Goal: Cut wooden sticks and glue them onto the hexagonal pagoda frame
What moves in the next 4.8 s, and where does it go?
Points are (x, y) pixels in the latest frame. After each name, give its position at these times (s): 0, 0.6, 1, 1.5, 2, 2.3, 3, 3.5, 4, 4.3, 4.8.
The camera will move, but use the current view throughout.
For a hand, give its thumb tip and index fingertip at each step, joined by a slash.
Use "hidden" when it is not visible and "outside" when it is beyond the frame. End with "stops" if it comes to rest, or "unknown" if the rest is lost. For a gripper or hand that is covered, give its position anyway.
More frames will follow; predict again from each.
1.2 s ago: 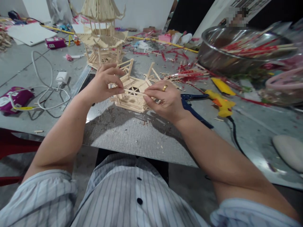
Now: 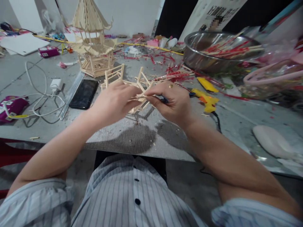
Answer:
thin wooden stick: (137, 97) (160, 106) (156, 106) (160, 112) (161, 118) (158, 112) (150, 104) (153, 103) (155, 104) (154, 103) (152, 103)
blue cutting pliers: (164, 98) (171, 99) (188, 80) (213, 74) (224, 76) (212, 78) (192, 85) (162, 103) stops
left hand: (138, 101)/(138, 98) (162, 107)/(164, 111) (158, 105)/(160, 110) (161, 115)/(152, 90) (161, 119)/(160, 99) (158, 115)/(158, 102) (147, 105)/(147, 107) (159, 103)/(149, 110) stops
right hand: (147, 98)/(142, 99) (170, 108)/(176, 108) (182, 92)/(186, 92) (197, 99)/(196, 92) (203, 106)/(200, 93) (196, 108)/(182, 94) (178, 105)/(177, 94) (166, 114)/(159, 98) (165, 115)/(158, 100) (164, 115)/(159, 101) (162, 114)/(159, 105)

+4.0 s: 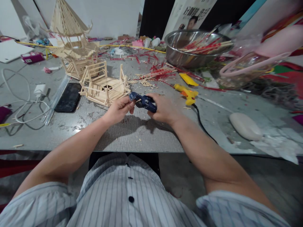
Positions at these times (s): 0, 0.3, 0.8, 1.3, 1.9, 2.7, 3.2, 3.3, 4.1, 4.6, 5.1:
right hand: (149, 112)/(142, 98) (148, 112)/(142, 99) (147, 112)/(143, 103) (145, 111)/(142, 100) (145, 112)/(140, 99) (145, 112)/(144, 104) (145, 111)/(142, 99) (145, 111)/(142, 99) (146, 113)/(142, 104) (145, 111)/(144, 104) (145, 112)/(141, 99)

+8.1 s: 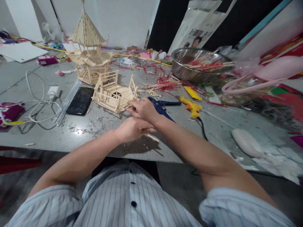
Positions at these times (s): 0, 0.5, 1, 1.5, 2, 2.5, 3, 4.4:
thin wooden stick: (150, 136) (154, 137) (157, 134) (143, 110) (135, 103) (132, 102) (131, 102) (132, 99)
hexagonal wooden stick frame: (116, 95) (119, 95) (126, 98) (130, 97) stops
left hand: (154, 131)/(149, 133) (156, 135)/(149, 136) (155, 132)/(151, 134) (141, 110)/(138, 111) (127, 109)/(125, 97) (126, 106)/(121, 99) (126, 105)/(122, 100) (124, 100)/(120, 101)
right hand: (128, 110)/(127, 104) (126, 110)/(132, 113) (143, 111)/(143, 111) (147, 111)/(146, 111) (148, 102)/(146, 103) (144, 102)/(143, 103) (144, 102)/(142, 103) (141, 100)/(141, 100)

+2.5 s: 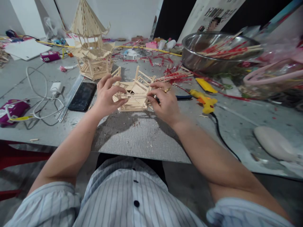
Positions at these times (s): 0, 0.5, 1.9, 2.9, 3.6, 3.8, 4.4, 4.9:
left hand: (128, 102)/(123, 94) (128, 100)/(123, 95) (126, 95)/(122, 96) (125, 94)/(122, 95) (124, 93)/(121, 94) (124, 93)/(121, 94) (125, 93)/(122, 94) (127, 96)/(123, 91)

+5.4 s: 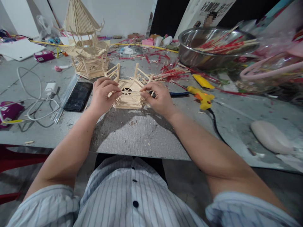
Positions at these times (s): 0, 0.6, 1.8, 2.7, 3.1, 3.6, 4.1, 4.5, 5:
thin wooden stick: (131, 92) (131, 92) (151, 106) (147, 112) (147, 111) (150, 119) (144, 104) stops
blue cutting pliers: (178, 95) (178, 95) (167, 100) (224, 61) (204, 77) (195, 84) (167, 96) (156, 104) (156, 105)
left hand: (121, 92)/(119, 93) (120, 91)/(118, 92) (149, 107)/(148, 111) (150, 115)/(146, 93) (151, 115)/(148, 111) (154, 121)/(148, 122) (145, 104)/(142, 111) (145, 106)/(140, 112) (143, 107)/(143, 110)
right hand: (140, 93)/(140, 94) (140, 94)/(139, 92) (160, 104)/(170, 102) (200, 87)/(207, 89) (192, 105)/(192, 102) (183, 112)/(160, 100) (163, 107)/(162, 92) (158, 114)/(153, 99) (158, 115)/(152, 100)

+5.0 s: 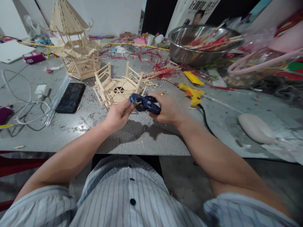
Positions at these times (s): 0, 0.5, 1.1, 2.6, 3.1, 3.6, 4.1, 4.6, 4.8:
right hand: (150, 113)/(144, 99) (149, 114)/(143, 99) (148, 113)/(144, 100) (149, 113)/(143, 99) (149, 113)/(143, 99) (148, 113)/(144, 102) (148, 112)/(145, 106) (146, 112)/(142, 102) (146, 113)/(143, 105)

